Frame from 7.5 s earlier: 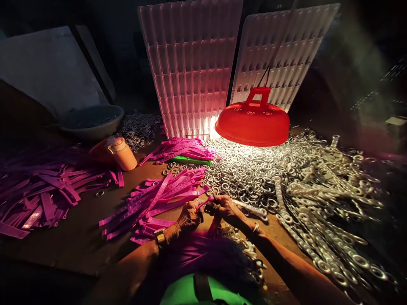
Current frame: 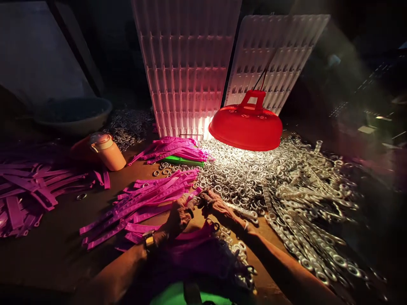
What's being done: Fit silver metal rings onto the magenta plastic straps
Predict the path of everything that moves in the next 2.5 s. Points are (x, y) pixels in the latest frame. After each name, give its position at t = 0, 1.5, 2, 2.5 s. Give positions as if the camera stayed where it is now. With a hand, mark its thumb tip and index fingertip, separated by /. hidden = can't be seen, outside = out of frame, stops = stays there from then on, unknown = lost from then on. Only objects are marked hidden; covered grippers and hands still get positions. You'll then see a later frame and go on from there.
magenta plastic strap: (189, 199) hidden (195, 204) (206, 240)
silver metal ring: hidden (204, 193) (202, 197) (217, 236)
right hand: (202, 201)/(198, 198) (202, 201)/(197, 199) (201, 200)/(204, 204) (213, 269)/(210, 259)

